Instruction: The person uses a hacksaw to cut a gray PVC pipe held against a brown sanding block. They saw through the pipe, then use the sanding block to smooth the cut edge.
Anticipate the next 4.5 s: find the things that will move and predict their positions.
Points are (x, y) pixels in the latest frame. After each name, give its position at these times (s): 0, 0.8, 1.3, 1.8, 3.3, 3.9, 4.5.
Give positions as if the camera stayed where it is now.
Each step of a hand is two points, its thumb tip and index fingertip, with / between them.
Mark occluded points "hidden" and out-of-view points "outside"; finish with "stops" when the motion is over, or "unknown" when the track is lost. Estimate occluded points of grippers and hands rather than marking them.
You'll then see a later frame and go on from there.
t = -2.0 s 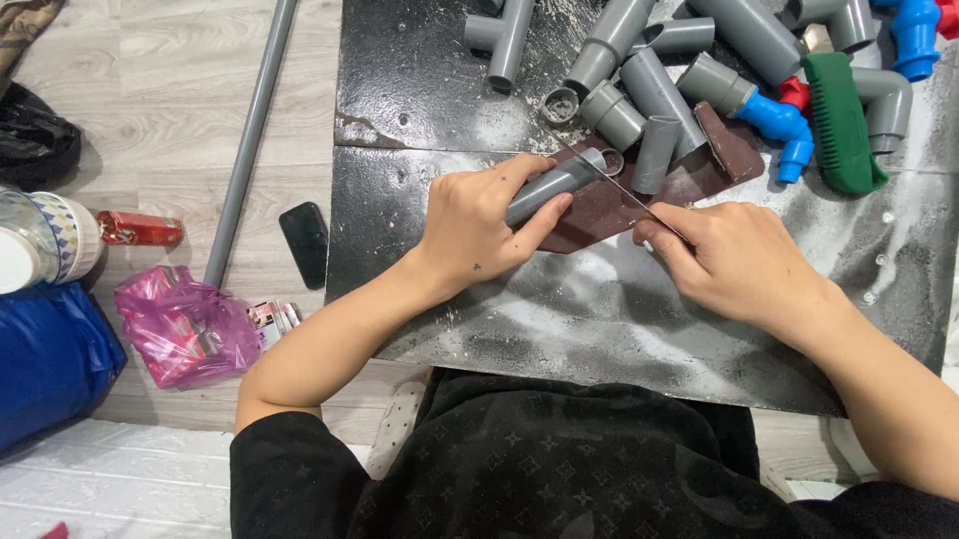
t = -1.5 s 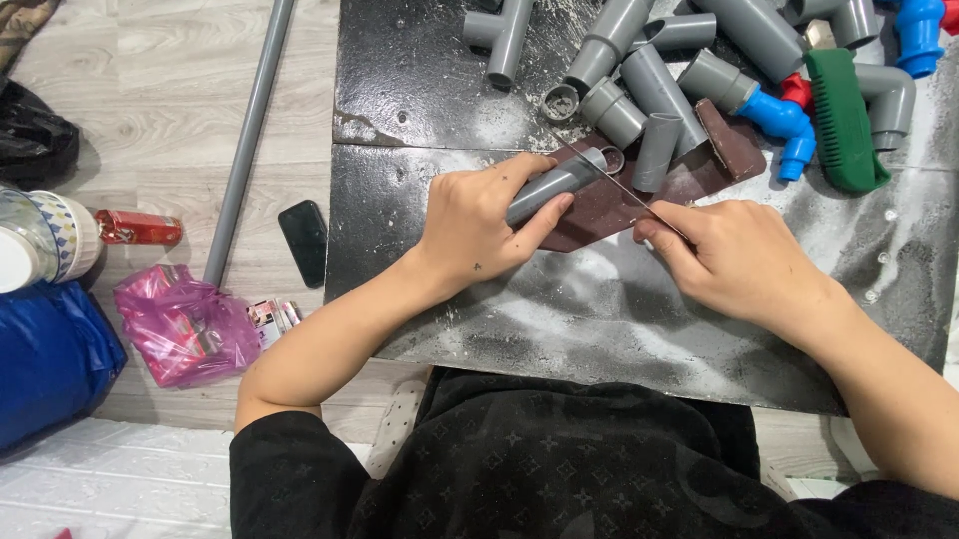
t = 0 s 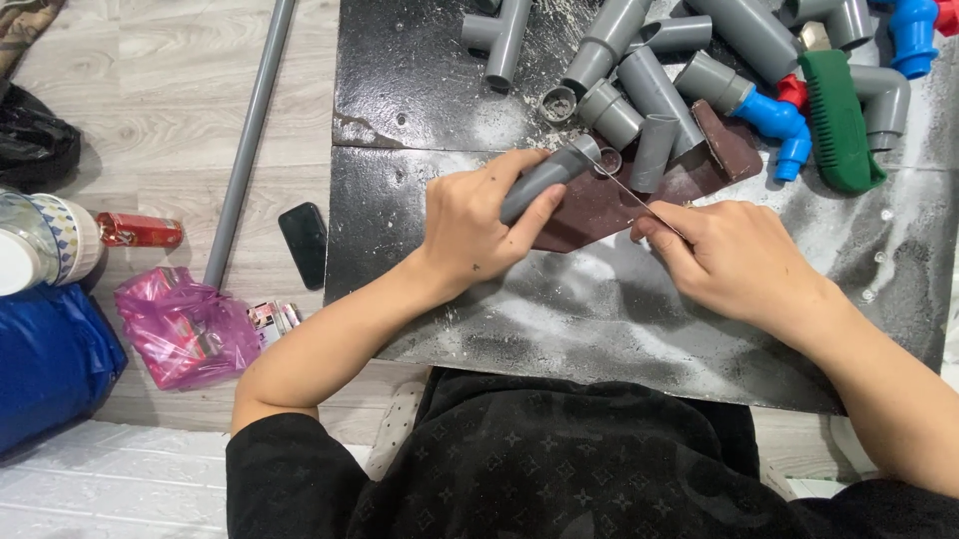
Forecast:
short gray PVC pipe: (548, 177) (560, 188) (555, 186) (557, 187) (556, 185) (555, 187) (560, 195)
left hand: (553, 182)/(541, 153) (562, 197)/(552, 163) (557, 189)/(550, 160) (558, 194)/(548, 160) (558, 193)/(546, 161) (557, 195)/(546, 164) (562, 202)/(552, 176)

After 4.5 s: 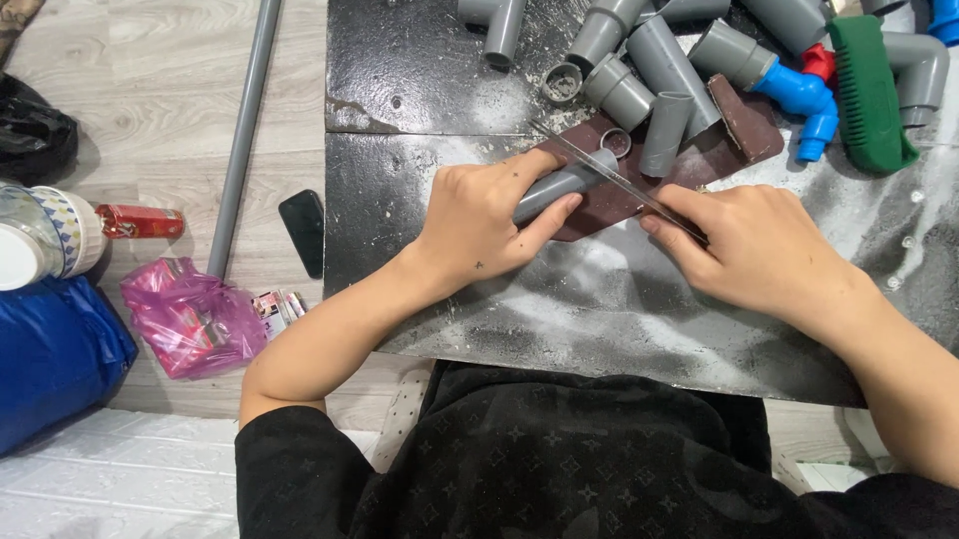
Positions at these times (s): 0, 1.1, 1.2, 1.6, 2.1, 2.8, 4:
short gray PVC pipe: (563, 184) (565, 175) (561, 175) (561, 175) (540, 153) (571, 195) (608, 186)
thin hacksaw blade: (620, 183) (629, 175) (630, 175) (633, 173) (633, 173) (631, 203) (660, 178)
left hand: (566, 192)/(555, 164) (567, 182)/(554, 150) (564, 180)/(551, 149) (567, 183)/(558, 148) (546, 160)/(535, 124) (578, 209)/(569, 175) (618, 201)/(607, 160)
right hand: (658, 223)/(662, 216) (672, 217)/(659, 222) (670, 216)/(658, 221) (672, 214)/(659, 219) (669, 213)/(662, 216) (653, 238)/(684, 265) (678, 211)/(689, 204)

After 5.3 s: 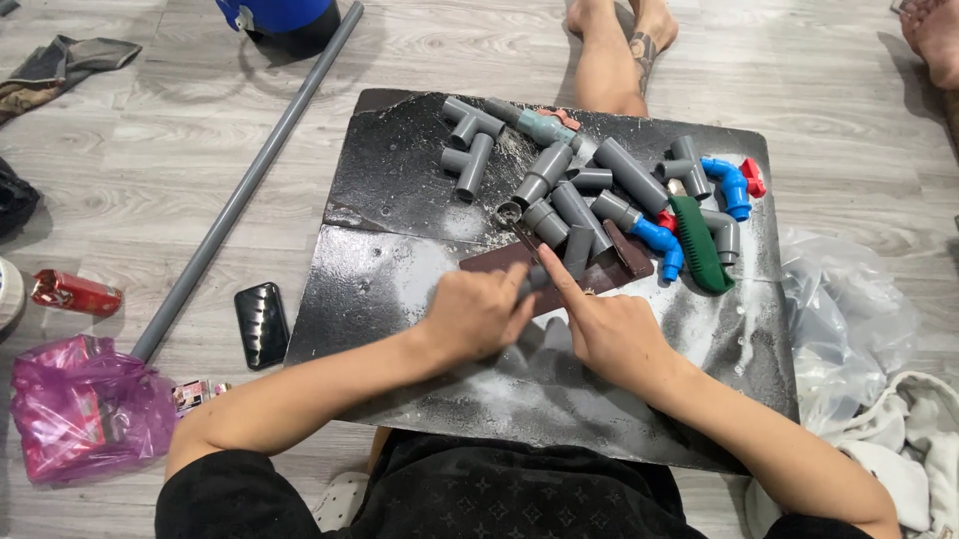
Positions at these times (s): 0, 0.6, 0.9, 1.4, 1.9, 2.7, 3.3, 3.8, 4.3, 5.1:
short gray PVC pipe: (518, 287) (496, 272) (487, 267) (500, 284) (492, 274) (495, 255) (476, 227) (485, 242) (461, 215) (472, 222)
thin hacksaw blade: (533, 252) (528, 261) (522, 260) (520, 253) (517, 241) (517, 217) (508, 202) stops
left hand: (531, 296)/(517, 270) (508, 283)/(490, 256) (497, 277)/(482, 248) (510, 294)/(493, 268) (504, 287)/(487, 261) (507, 266)/(492, 236) (489, 234)/(475, 201) (498, 252)/(486, 220) (477, 223)/(458, 193) (485, 233)/(471, 202)
right hand: (578, 301)/(546, 244) (573, 313)/(543, 255) (569, 315)/(537, 255) (565, 308)/(534, 249) (559, 298)/(525, 236) (560, 277)/(527, 213) (554, 259)/(522, 193) stops

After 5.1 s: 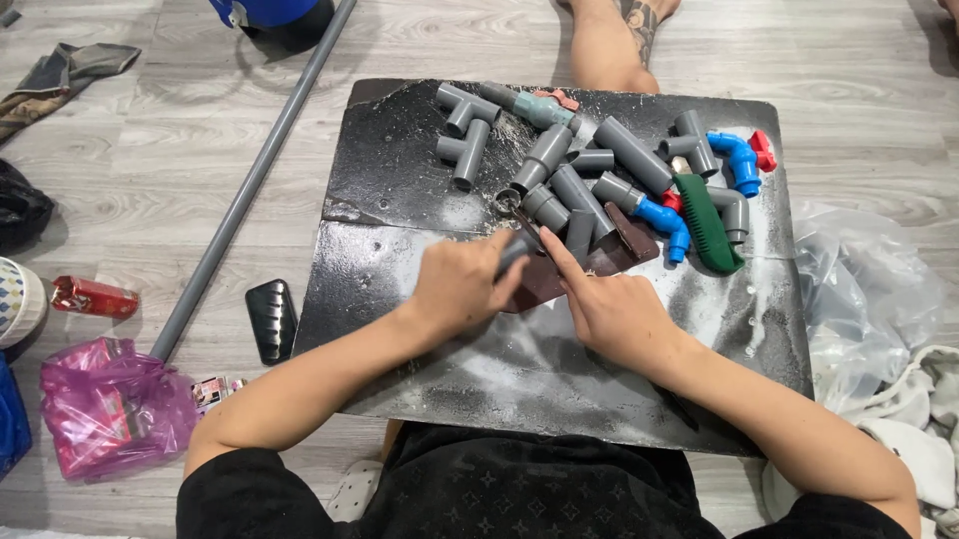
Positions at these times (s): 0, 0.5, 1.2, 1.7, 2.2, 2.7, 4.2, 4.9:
short gray PVC pipe: (508, 255) (517, 271) (521, 269) (501, 243) (508, 262) (520, 271) (520, 277) (511, 252)
left hand: (520, 263)/(507, 238) (530, 277)/(519, 252) (536, 276)/(525, 250) (517, 249)/(503, 224) (525, 264)/(513, 240) (535, 278)/(522, 255) (534, 282)/(522, 258) (525, 257)/(511, 237)

